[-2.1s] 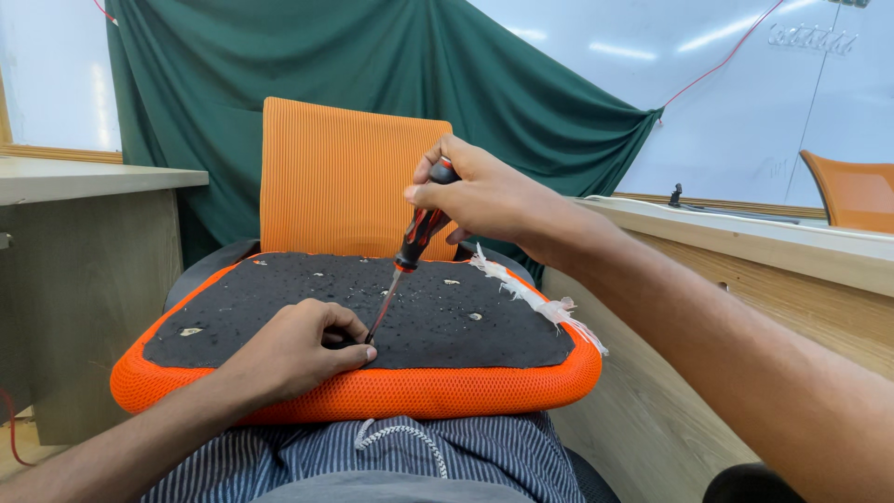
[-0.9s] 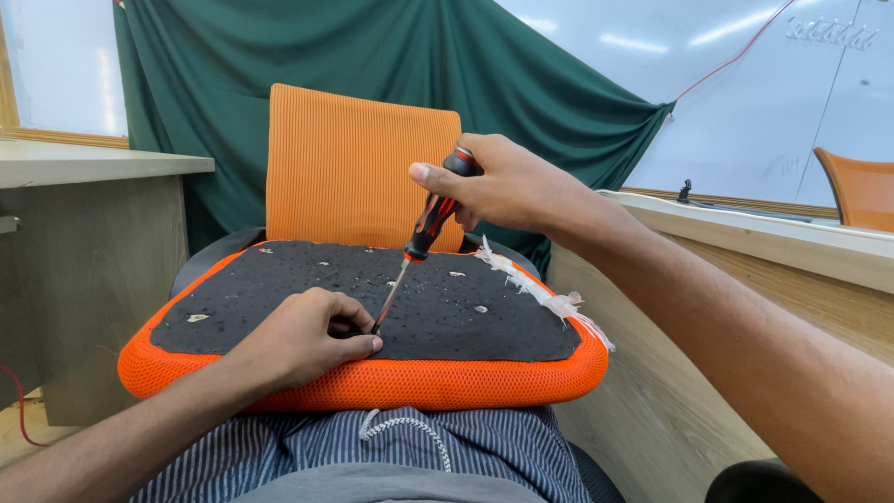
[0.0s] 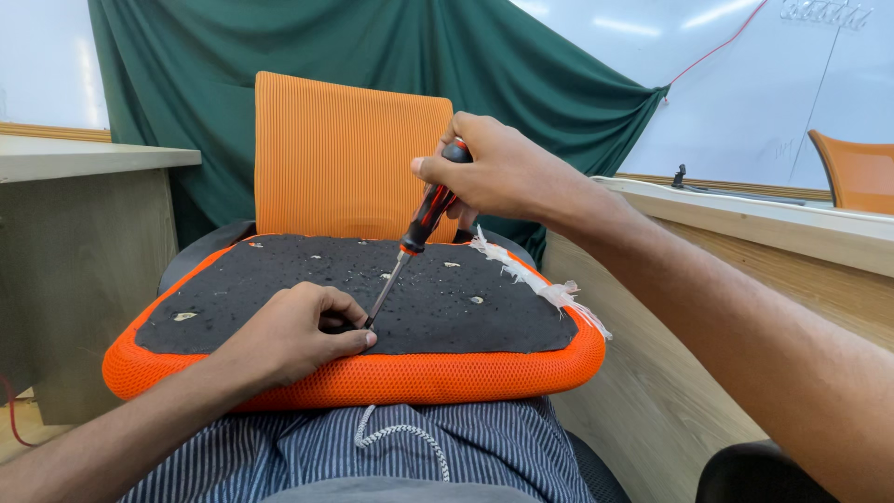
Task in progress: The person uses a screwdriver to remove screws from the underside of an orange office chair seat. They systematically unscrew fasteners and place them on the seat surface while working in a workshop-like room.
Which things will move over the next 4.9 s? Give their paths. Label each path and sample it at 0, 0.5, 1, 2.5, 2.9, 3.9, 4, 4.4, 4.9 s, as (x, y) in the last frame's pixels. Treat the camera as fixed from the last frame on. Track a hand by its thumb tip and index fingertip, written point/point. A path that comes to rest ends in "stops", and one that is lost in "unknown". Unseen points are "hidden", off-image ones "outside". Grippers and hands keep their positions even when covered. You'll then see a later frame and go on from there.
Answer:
right hand: (420, 165)/(453, 171) (412, 173)/(435, 178) (412, 160)/(443, 177) (425, 184)/(444, 178) (421, 180)/(467, 176) (415, 173)/(432, 180) (417, 168)/(415, 167) (427, 173)/(469, 186) (416, 171)/(454, 180)

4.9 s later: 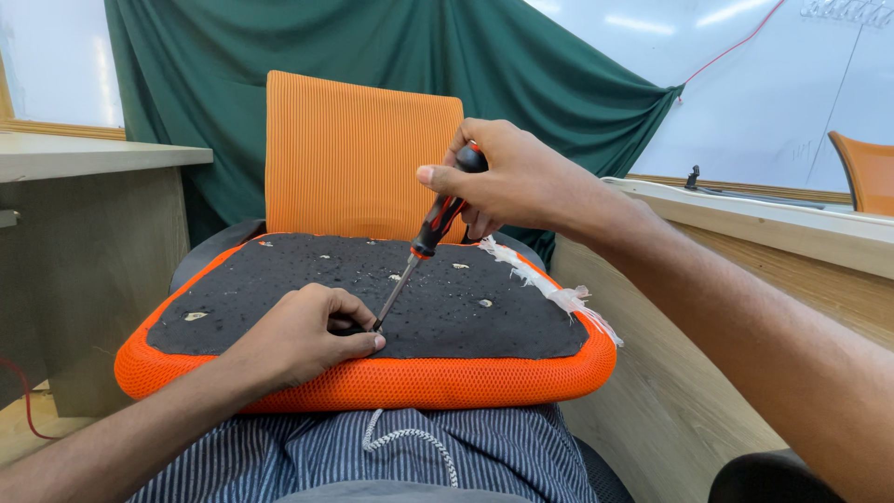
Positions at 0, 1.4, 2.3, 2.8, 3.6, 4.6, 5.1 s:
red and black screwdriver: (429, 235) (424, 232) (419, 233) (426, 235) (413, 226) (407, 222) (372, 211)
left hand: (384, 342)/(371, 340) (381, 339)/(370, 338) (382, 340)/(369, 337) (383, 342)/(370, 336) (382, 339)/(377, 326) (393, 302)/(406, 286) (381, 300)/(389, 294)
right hand: (424, 172)/(461, 181) (433, 180)/(437, 173) (429, 180)/(424, 164) (431, 178)/(446, 173) (406, 155)/(431, 158) (418, 181)/(401, 186) (372, 177)/(371, 174)

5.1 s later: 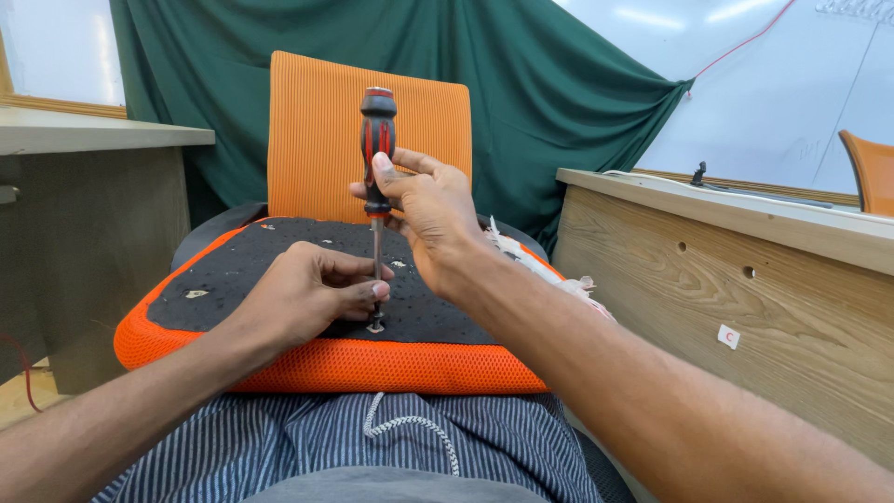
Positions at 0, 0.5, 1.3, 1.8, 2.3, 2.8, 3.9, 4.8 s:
red and black screwdriver: (377, 194) (366, 193) (390, 197) (382, 188) (434, 207) (424, 202) stops
left hand: (384, 286)/(392, 280) (376, 292)/(380, 301) (393, 327)/(355, 332) (386, 320)/(365, 330) (386, 320)/(376, 322) (387, 322)/(372, 327) stops
right hand: (379, 159)/(378, 156) (354, 164)/(371, 159) (405, 169)/(383, 169) (372, 165)/(371, 165) (429, 175)/(430, 192) (426, 179)/(418, 180) (435, 181)/(421, 180) (423, 183)/(422, 178)

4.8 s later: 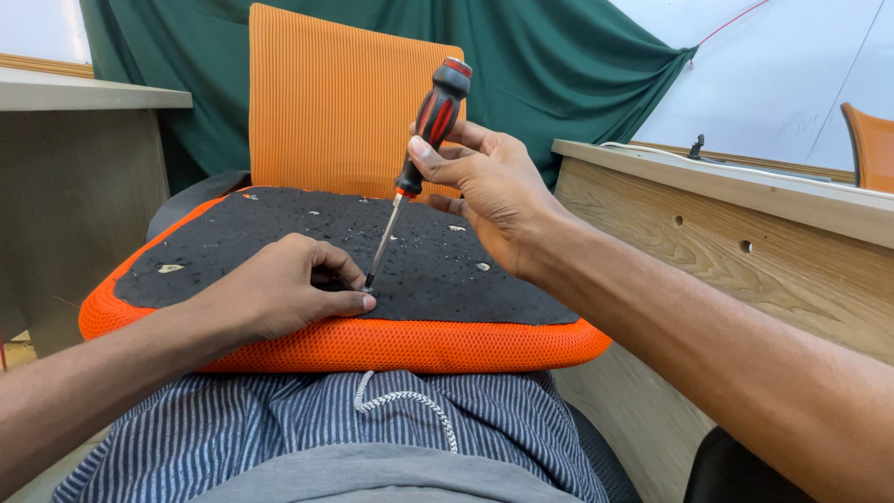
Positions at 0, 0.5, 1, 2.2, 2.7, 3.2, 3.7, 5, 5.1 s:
right hand: (414, 148)/(413, 143) (427, 151)/(419, 141) (427, 140)/(424, 144) (409, 149)/(407, 136) (410, 139)/(408, 120) (421, 146)/(414, 138) (421, 140)/(426, 131) (402, 151)/(409, 120) (396, 150)/(399, 119)

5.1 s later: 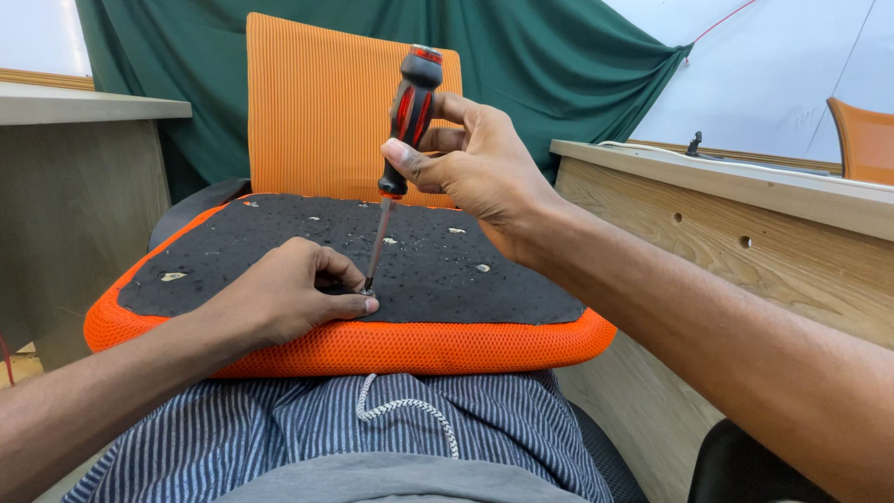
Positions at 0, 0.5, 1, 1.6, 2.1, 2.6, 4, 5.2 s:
left hand: (377, 304)/(354, 312) (377, 305)/(356, 316) (381, 305)/(353, 317) (373, 303)/(369, 302) (376, 303)/(360, 309) stops
right hand: (392, 151)/(394, 121) (394, 148)/(386, 135) (402, 146)/(386, 132) (389, 139)/(383, 138) (391, 140)/(383, 142) (399, 135)/(398, 136) (399, 144)/(390, 136) (401, 150)/(399, 150)

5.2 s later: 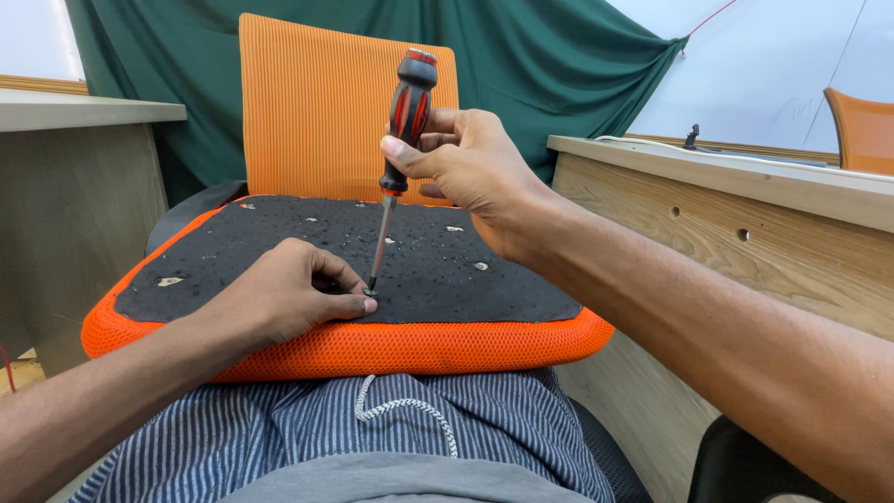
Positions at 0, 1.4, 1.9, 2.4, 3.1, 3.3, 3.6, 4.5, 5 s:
red and black screwdriver: (395, 165) (431, 157) (441, 191) (503, 179) (514, 172) (525, 175) (529, 185) (513, 182) (509, 178)
small black screw: (372, 288) (367, 288) (352, 257) (343, 260) stops
left hand: (375, 305)/(359, 308) (362, 288)/(352, 295) (344, 263)/(335, 257) (262, 262)/(261, 257) (475, 280)/(477, 268) (473, 275)/(476, 263) (466, 266)/(467, 258) (474, 263)/(477, 251) (488, 252)/(480, 242)
right hand: (396, 149)/(394, 149) (435, 109)/(440, 114) (413, 133)/(419, 135) (471, 100)/(482, 124) (494, 152)/(514, 147) (508, 153)/(529, 152) (513, 162)/(535, 163) (494, 160)/(525, 153) (491, 155)/(514, 163)

